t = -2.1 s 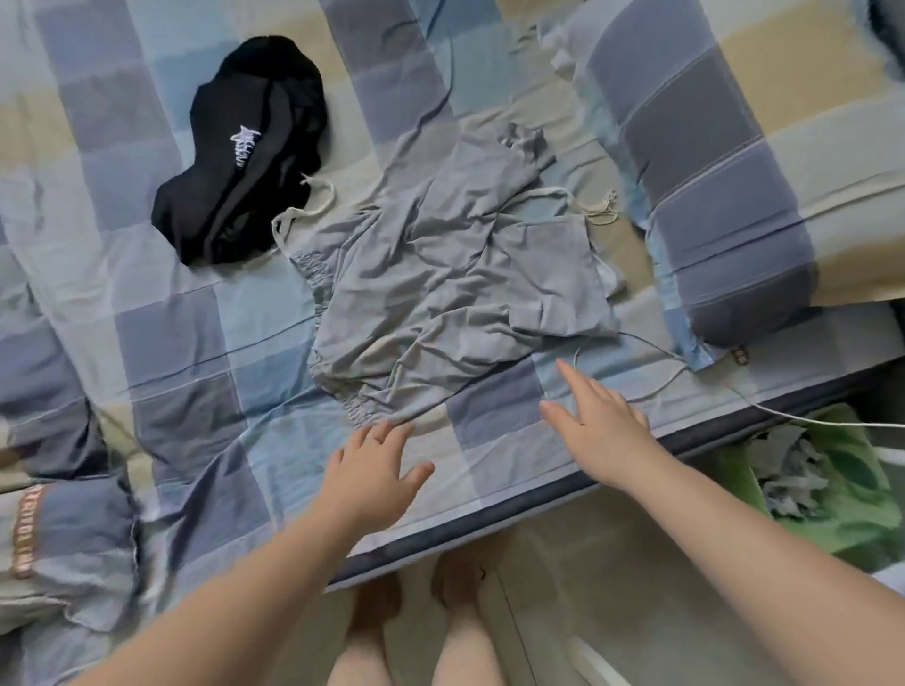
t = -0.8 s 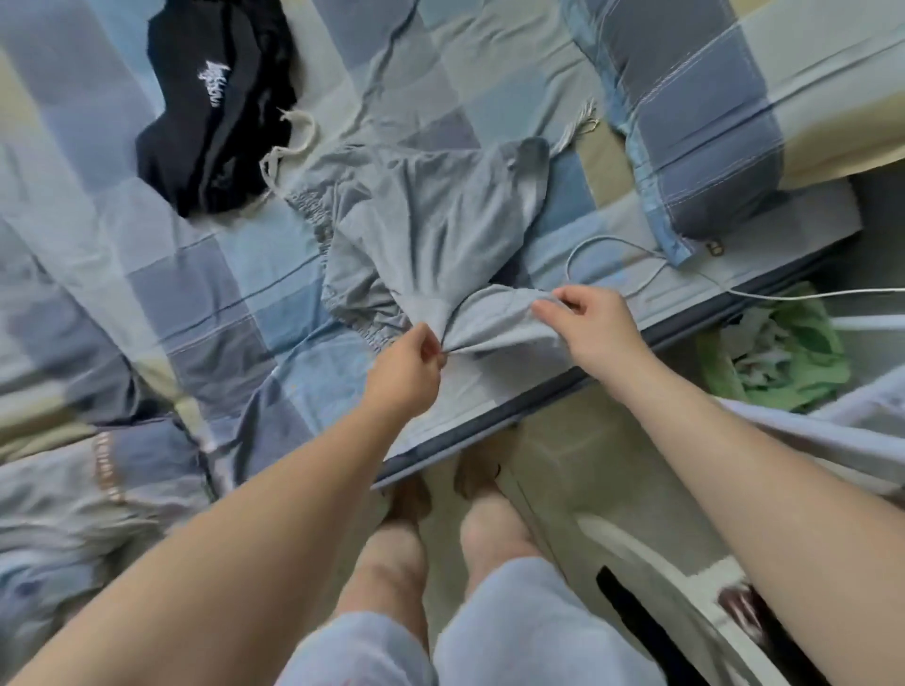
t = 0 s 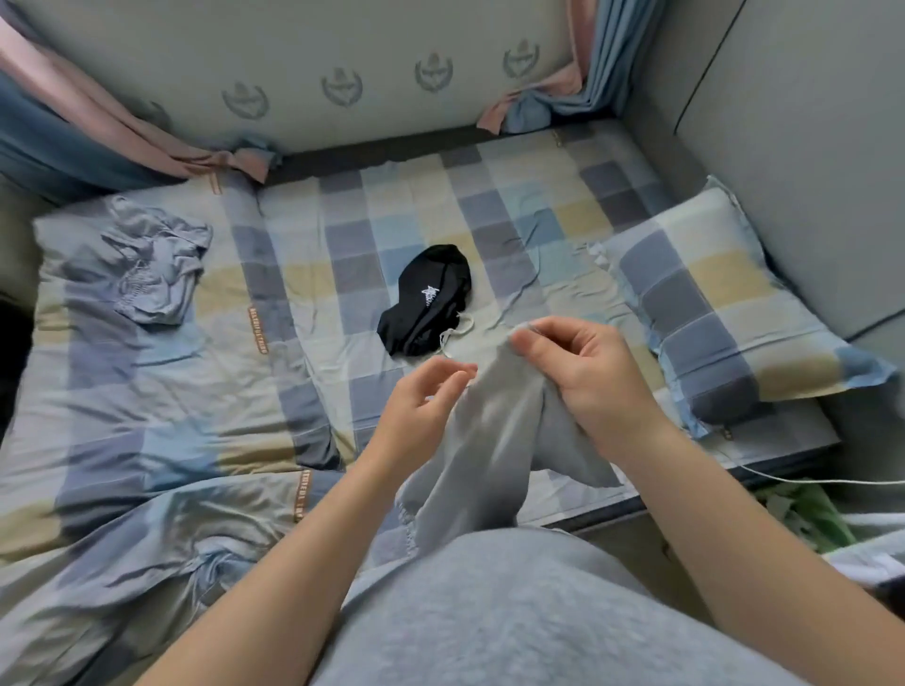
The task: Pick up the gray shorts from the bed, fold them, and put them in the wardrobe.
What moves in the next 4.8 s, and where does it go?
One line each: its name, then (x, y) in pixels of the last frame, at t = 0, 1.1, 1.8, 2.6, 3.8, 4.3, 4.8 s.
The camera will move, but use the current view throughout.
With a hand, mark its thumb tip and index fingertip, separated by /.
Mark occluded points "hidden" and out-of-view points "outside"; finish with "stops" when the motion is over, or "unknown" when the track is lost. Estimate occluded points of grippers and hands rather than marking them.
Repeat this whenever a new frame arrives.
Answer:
gray drawstring shorts: (488, 431) (388, 340) (493, 319) (389, 408) (498, 355) (532, 412) (507, 390)
left hand: (470, 371)/(476, 375) (354, 211)/(386, 218) (474, 377)/(469, 378) (364, 299)/(394, 307) (455, 357)/(457, 403) (517, 405)/(501, 419) (408, 375)/(412, 375)
right hand: (513, 332)/(506, 348) (428, 356)/(429, 370) (532, 239)/(520, 237) (442, 403)/(434, 400) (574, 266)/(584, 264) (555, 300)/(553, 315) (636, 335)/(618, 333)

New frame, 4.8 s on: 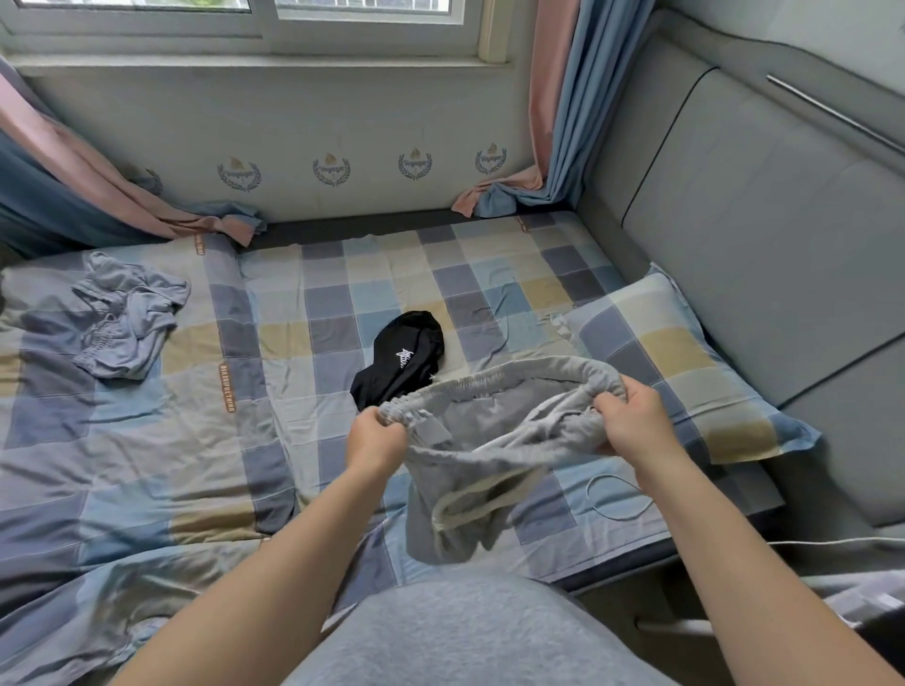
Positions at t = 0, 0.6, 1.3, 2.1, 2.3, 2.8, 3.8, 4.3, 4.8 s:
gray drawstring shorts: (488, 446) (455, 457) (436, 478) (543, 508) (569, 512) (500, 479) (459, 471) (436, 484) (429, 469)
left hand: (390, 434)/(395, 434) (289, 409)/(300, 408) (262, 404)/(272, 387) (292, 453)/(296, 451) (386, 464)/(386, 464) (480, 476)/(480, 458) (290, 432)/(311, 423) (242, 456)/(272, 438) (241, 448)/(242, 443)
right hand: (598, 399)/(582, 397) (589, 414)/(575, 407) (573, 427)/(564, 429) (598, 432)/(591, 413) (552, 428)/(554, 426) (547, 390)/(540, 389) (594, 419)/(594, 413) (627, 429)/(609, 420) (615, 421)/(607, 416)

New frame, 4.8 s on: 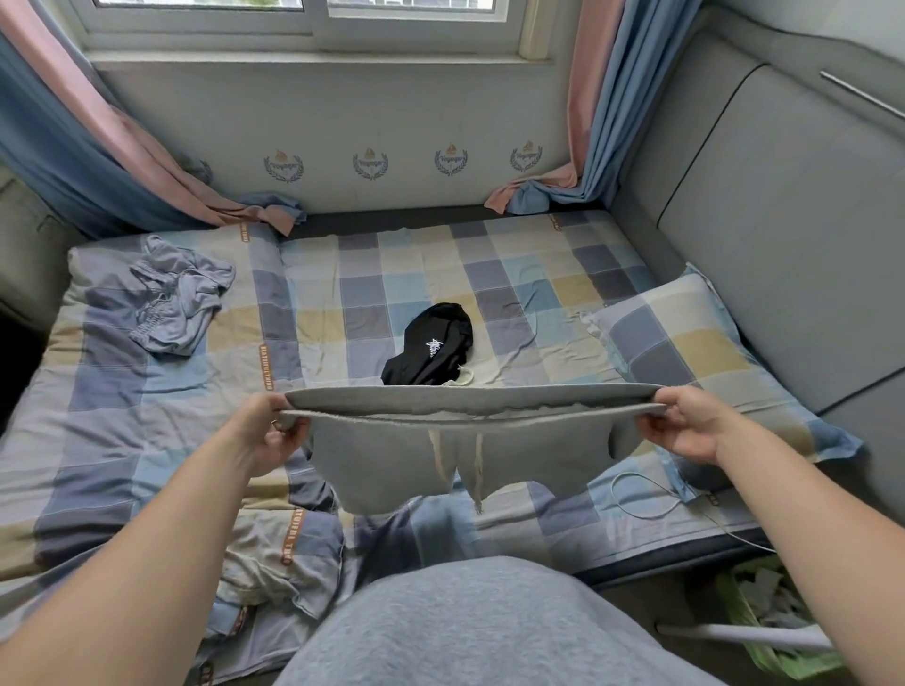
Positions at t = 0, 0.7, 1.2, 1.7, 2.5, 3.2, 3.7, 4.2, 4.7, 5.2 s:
gray drawstring shorts: (467, 441) (468, 416) (462, 433) (475, 433) (487, 442) (541, 370) (509, 505) (509, 532) (503, 511) (498, 514)
left hand: (292, 412)/(294, 407) (312, 354)/(314, 374) (392, 362)/(409, 372) (497, 397)/(477, 369) (423, 399)/(431, 384) (484, 384)/(487, 377) (485, 615)/(489, 607) (476, 608)/(483, 610) (469, 494)/(451, 491) (480, 514)/(452, 524)
right hand: (651, 406)/(644, 400) (639, 350)/(637, 359) (556, 364)/(546, 365) (511, 377)/(482, 383) (526, 401)/(518, 381) (569, 380)/(582, 360) (568, 595)/(564, 579) (553, 600)/(546, 589) (525, 471)/(535, 463) (515, 509)/(534, 508)

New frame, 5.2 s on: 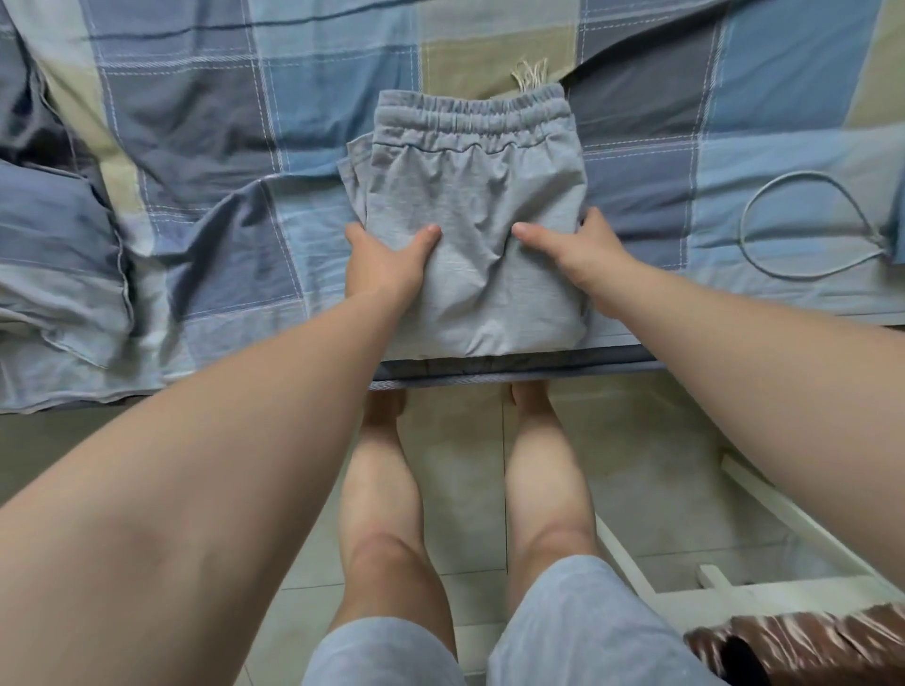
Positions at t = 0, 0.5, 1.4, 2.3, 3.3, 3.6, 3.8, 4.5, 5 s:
gray drawstring shorts: (474, 226) (465, 416) hidden outside outside outside outside outside outside
left hand: (432, 224)/(375, 229) (392, 377)/(345, 361) unknown
right hand: (513, 227)/(557, 221) (531, 360)/(549, 366) unknown

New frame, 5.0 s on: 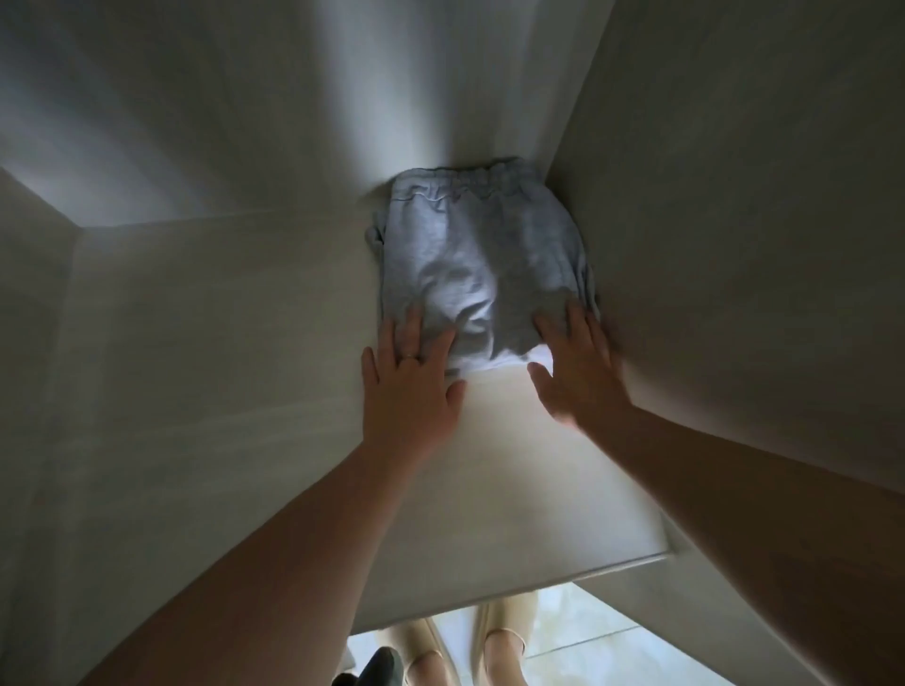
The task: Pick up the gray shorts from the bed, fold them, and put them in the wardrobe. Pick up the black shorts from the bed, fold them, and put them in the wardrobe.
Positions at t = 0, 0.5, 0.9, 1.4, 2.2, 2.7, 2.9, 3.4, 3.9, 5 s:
left hand: (457, 383)/(447, 324) (479, 631)/(435, 546) outside unknown
right hand: (531, 359)/(541, 309) (553, 570)/(560, 489) outside/(580, 606) outside unknown

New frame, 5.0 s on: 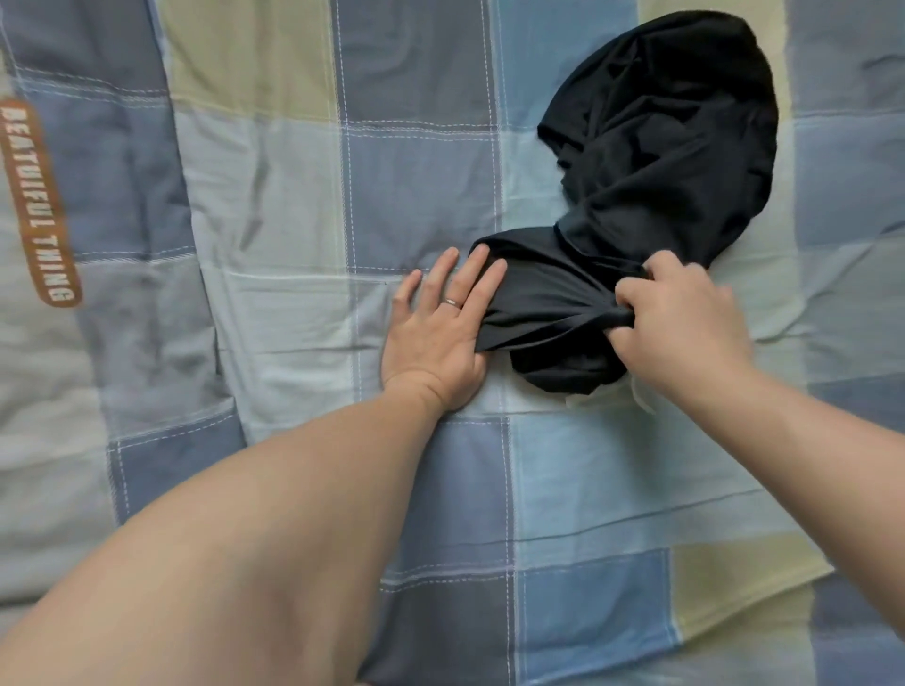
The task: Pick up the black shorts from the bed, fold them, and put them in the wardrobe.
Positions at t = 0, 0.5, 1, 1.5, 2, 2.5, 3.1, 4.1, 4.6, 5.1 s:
black shorts with white logo: (643, 198) (667, 327) hidden hidden hidden hidden hidden hidden hidden hidden
left hand: (468, 344)/(495, 258) (463, 561)/(508, 510) unknown
right hand: (618, 322)/(630, 320) (675, 618)/(670, 599) unknown

